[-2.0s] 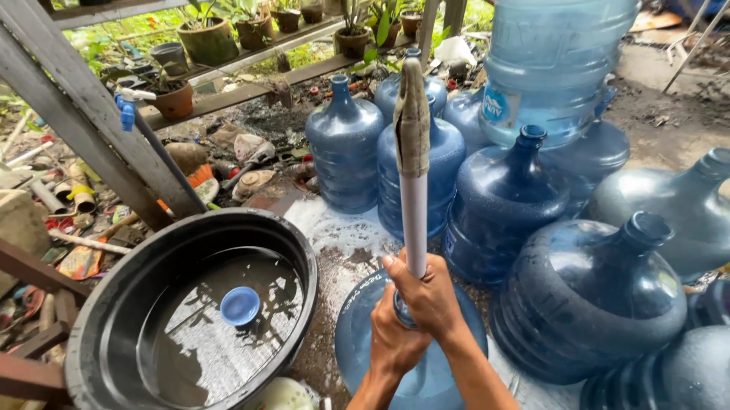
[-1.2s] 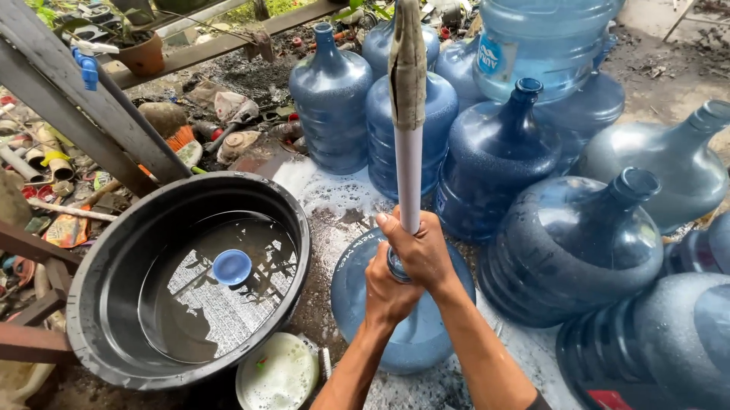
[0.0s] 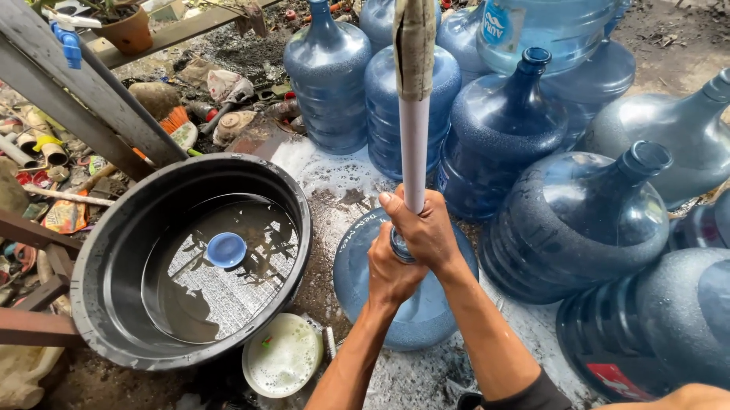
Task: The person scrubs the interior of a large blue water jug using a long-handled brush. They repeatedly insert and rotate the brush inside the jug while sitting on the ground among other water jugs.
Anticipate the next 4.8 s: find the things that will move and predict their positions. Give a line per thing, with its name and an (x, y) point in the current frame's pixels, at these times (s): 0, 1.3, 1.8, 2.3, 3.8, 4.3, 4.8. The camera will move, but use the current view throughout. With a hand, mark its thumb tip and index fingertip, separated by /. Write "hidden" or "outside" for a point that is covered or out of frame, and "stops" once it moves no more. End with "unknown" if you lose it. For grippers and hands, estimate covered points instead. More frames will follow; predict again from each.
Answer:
large blue water jug: (405, 279) (410, 282) (408, 281) (405, 279) (396, 267) (390, 262) (392, 260)
long white-handled brush: (415, 207) (418, 210) (415, 211) (414, 210) (384, 183) (395, 177) (375, 180)
left hand: (429, 255)/(404, 235) (428, 257)/(402, 238) (429, 256)/(403, 240) (429, 255)/(403, 235) (416, 230)/(402, 211) (416, 234)/(384, 217) (412, 240)/(386, 216)
right hand: (385, 192)/(399, 223) (384, 194)/(402, 227) (385, 195)/(402, 228) (383, 193)/(401, 225) (358, 172)/(385, 196) (361, 167)/(383, 191) (356, 173)/(377, 198)

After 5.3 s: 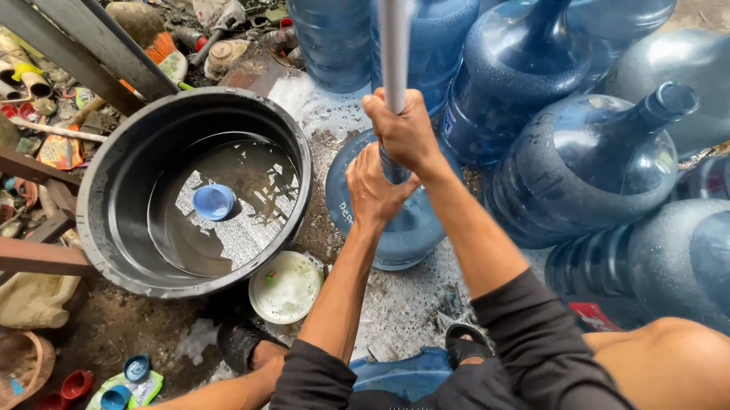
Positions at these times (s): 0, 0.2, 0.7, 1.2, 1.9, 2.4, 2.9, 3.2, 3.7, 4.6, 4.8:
large blue water jug: (394, 199) (395, 203) (388, 199) (394, 198) (394, 206) (401, 190) (386, 193) (391, 183) stops
long white-handled brush: (395, 109) (379, 118) (379, 106) (403, 120) (340, 175) (346, 314) (359, 327) (365, 321) (378, 302) stops
left hand: (417, 179)/(387, 151) (415, 179)/(390, 154) (409, 181)/(375, 152) (386, 165)/(384, 140) (377, 198)/(384, 207) (376, 285)/(345, 272) (375, 320)/(355, 307) (352, 372)/(364, 403) (381, 308)/(385, 314) (386, 322)/(388, 328) (385, 324)/(375, 339)
right hand: (368, 99)/(383, 131) (359, 99)/(381, 129) (357, 103)/(377, 124) (376, 112)/(388, 113) (436, 253)/(378, 241) (445, 249)/(400, 236) (363, 288)/(350, 285) (372, 272)/(359, 269) (380, 278)/(366, 274) stops

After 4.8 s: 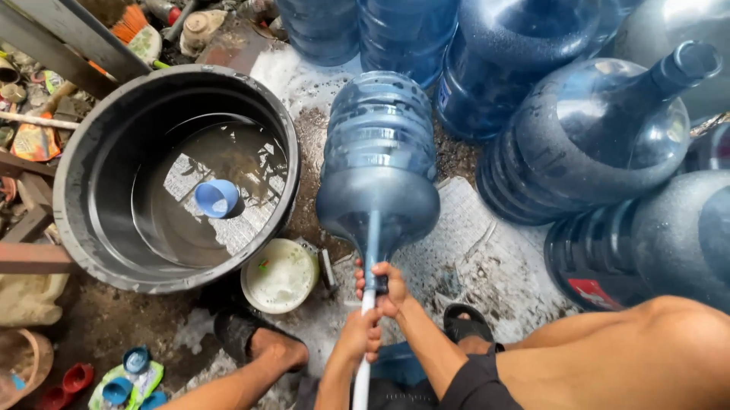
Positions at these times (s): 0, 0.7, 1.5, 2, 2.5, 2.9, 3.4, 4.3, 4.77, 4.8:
long white-handled brush: (370, 296) (367, 300) (371, 302) (370, 304) (371, 303) (365, 307) (368, 304) (365, 320) (371, 315) (370, 314)
left hand: (380, 315)/(370, 330) (377, 331)/(374, 337) (378, 304)/(375, 318) (377, 317)/(376, 330) (384, 328)/(372, 337) (378, 338)/(375, 340) (381, 355)/(368, 358) (376, 345)/(371, 357) (369, 314)/(371, 342) (368, 314)/(370, 340)
right hand: (374, 272)/(359, 266) (372, 269)/(358, 263) (372, 269)/(359, 264) (373, 269)/(359, 263) (372, 267)/(359, 261) (369, 266)/(357, 260) (370, 261)/(357, 255) stops

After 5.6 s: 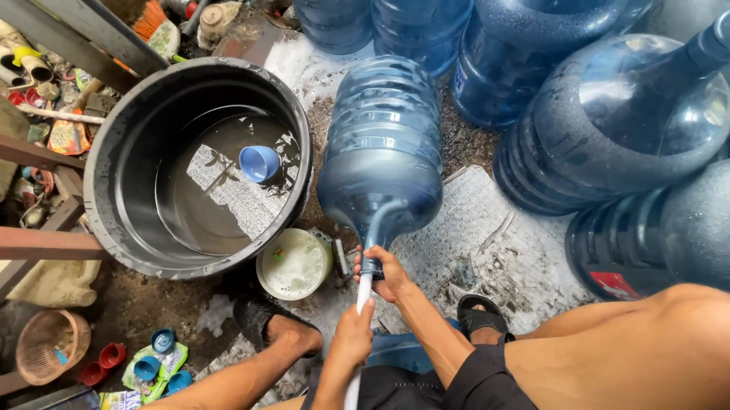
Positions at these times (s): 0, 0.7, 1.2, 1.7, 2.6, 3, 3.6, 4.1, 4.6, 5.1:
large blue water jug: (382, 150) (391, 157) (387, 165) (386, 158) (395, 155) (398, 156) (399, 161) (401, 163) (404, 160) (415, 162)
long white-handled brush: (364, 300) (373, 301) (377, 308) (378, 300) (378, 302) (379, 294) (386, 299) (381, 307) (378, 293) (381, 297)
left hand: (370, 301)/(367, 320) (381, 301)/(373, 310) (382, 310)/(381, 320) (386, 303)/(384, 315) (379, 328)/(378, 342) (383, 312)/(379, 318) (390, 324)/(388, 323) (387, 348)/(378, 338) (385, 304)/(384, 318) (388, 318)/(385, 332)
right hand: (365, 253)/(359, 248) (365, 260)/(365, 263) (378, 259)/(363, 247) (378, 262)/(362, 247) (369, 263)/(369, 267) (369, 263)/(369, 267) (373, 267)/(372, 272) (373, 266)/(374, 260) (374, 265)/(373, 258) (381, 267)/(373, 256)

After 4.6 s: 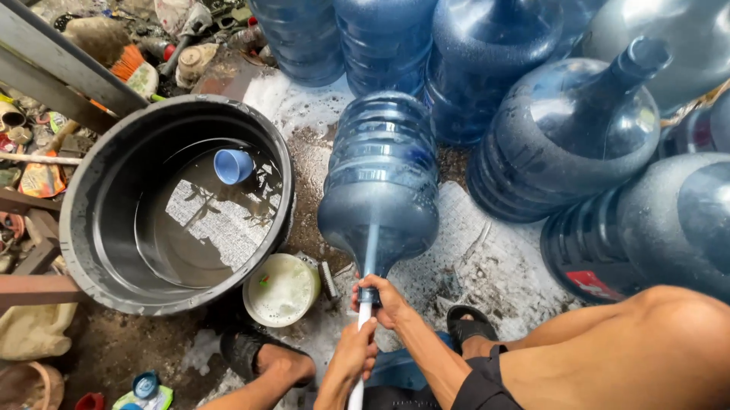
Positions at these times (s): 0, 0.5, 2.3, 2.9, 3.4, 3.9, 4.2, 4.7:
long white-handled brush: (365, 312) (368, 316) (370, 328) (362, 315) (369, 313) (365, 316) (363, 318) (377, 321)
left hand: (372, 323)/(373, 337) (376, 336)/(374, 350) (378, 373)/(377, 370) (338, 334)/(337, 339) (367, 329)/(374, 359) unknown

